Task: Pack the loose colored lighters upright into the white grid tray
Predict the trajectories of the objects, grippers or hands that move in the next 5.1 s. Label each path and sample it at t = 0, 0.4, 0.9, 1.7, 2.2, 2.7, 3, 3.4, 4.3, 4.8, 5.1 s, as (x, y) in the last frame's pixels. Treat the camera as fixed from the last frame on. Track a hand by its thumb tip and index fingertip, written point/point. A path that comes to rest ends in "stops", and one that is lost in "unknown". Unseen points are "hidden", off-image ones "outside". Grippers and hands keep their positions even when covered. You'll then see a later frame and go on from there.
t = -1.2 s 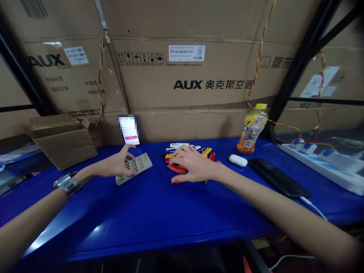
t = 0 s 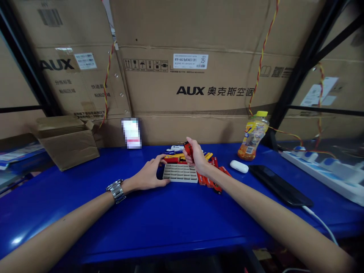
red lighter: (189, 150) (189, 152) (174, 156) (168, 163) stops
red lighter: hidden hidden hidden hidden hidden hidden hidden (202, 165) (185, 166) (185, 161) (185, 155)
right hand: (186, 139)/(188, 153) (189, 144)/(188, 154) (173, 152)/(175, 152) (170, 165)/(167, 166) (171, 160)/(168, 155) (206, 184)/(201, 170) (208, 187)/(201, 170) (207, 184)/(199, 167) (194, 173)/(184, 165) (181, 164)/(189, 165) (185, 157)/(187, 157)

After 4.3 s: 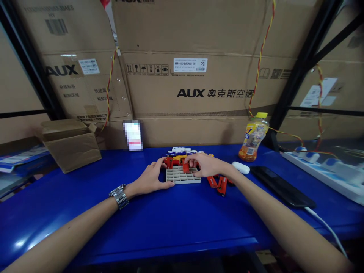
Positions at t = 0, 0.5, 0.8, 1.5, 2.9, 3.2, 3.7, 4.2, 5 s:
red lighter: (187, 167) (186, 163) (186, 156) (198, 151) (171, 164) stops
red lighter: hidden hidden hidden hidden hidden (210, 178) (208, 177) (191, 152) (194, 155)
right hand: (195, 174)/(185, 166) (182, 165)/(190, 167) (186, 158)/(188, 159) (199, 140)/(197, 153) (175, 159)/(172, 155) (188, 160)/(193, 162) (205, 181)/(210, 175) (193, 158)/(199, 156) (192, 142)/(193, 156)

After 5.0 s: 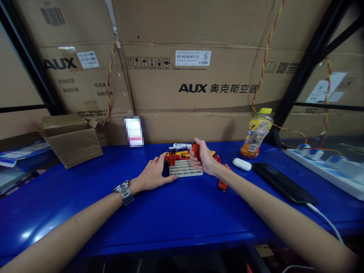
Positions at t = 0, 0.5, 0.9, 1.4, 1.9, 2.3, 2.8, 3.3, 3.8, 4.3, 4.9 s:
red lighter: (196, 151) (191, 152) (176, 160) (173, 162) stops
red lighter: (222, 185) (222, 185) (222, 185) (222, 185) (222, 185) (217, 182) (192, 152) (189, 154) (189, 155) (196, 150) (187, 155)
right hand: (194, 138)/(194, 153) (189, 140)/(187, 152) (174, 155)/(179, 161) (176, 158)/(174, 152) (228, 179)/(215, 175) (221, 184)/(215, 180) (190, 145)/(189, 147) (184, 145)/(184, 150) (184, 144)/(186, 152) (186, 148)/(195, 156) (184, 145)/(181, 155)

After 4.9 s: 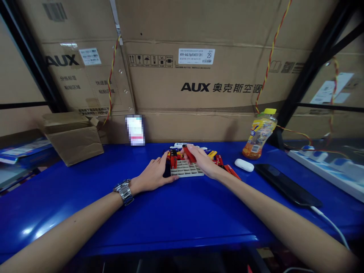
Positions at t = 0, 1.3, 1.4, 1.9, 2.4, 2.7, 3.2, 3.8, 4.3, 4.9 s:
red lighter: (189, 155) (174, 165) (174, 165) (174, 165) (174, 165) (174, 165) (174, 165) (174, 165) hidden hidden
red lighter: (231, 171) (231, 171) (232, 174) (231, 162) (194, 161) (193, 154) (199, 152) (198, 151) (175, 166) (175, 167)
right hand: (186, 145)/(183, 155) (217, 157)/(220, 156) (223, 166)/(226, 160) (229, 163)/(219, 151) (194, 165)/(192, 160) (193, 159)/(192, 157) (195, 141)/(199, 154) (197, 140)/(196, 153) (176, 162)/(177, 161) (183, 154)/(191, 162)

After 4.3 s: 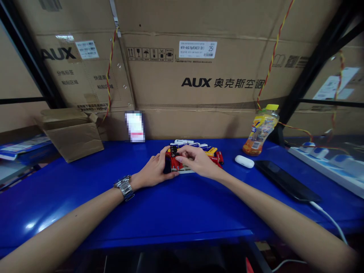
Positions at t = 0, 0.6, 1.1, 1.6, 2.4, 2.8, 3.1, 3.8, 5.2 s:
yellow lighter: hidden hidden (191, 152) (193, 138) (202, 142) (202, 147) (202, 142) (184, 152) (182, 155)
left hand: (178, 173)/(172, 146) (178, 173)/(172, 145) (179, 172)/(175, 147) (179, 172)/(174, 144) (178, 168)/(174, 152) (178, 169)/(173, 153) (178, 169)/(173, 153) (180, 172)/(173, 154) (179, 174)/(174, 148)
right hand: (176, 158)/(177, 158) (184, 151)/(192, 158) (197, 149)/(193, 146) (197, 140)/(196, 141) (197, 144)/(199, 142) (196, 137)/(201, 148) (191, 140)/(200, 147) (180, 151)/(187, 151) (199, 151)/(200, 150)

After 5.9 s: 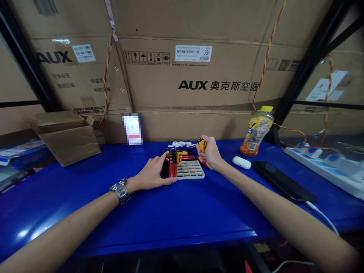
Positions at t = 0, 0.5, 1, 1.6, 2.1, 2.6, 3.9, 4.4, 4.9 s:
yellow lighter: (202, 146) (188, 149) (180, 159) (179, 160) (179, 160) (179, 160) hidden hidden hidden
yellow lighter: hidden hidden hidden hidden (185, 150) (197, 144) (181, 161) (179, 164) (179, 164)
right hand: (201, 135)/(200, 148) (186, 143)/(186, 148) (180, 154)/(179, 151) (186, 150)/(184, 151) (186, 151)/(186, 148) (191, 145)/(193, 141) (179, 154)/(179, 156) (186, 146)/(184, 147) (176, 153)/(176, 155)

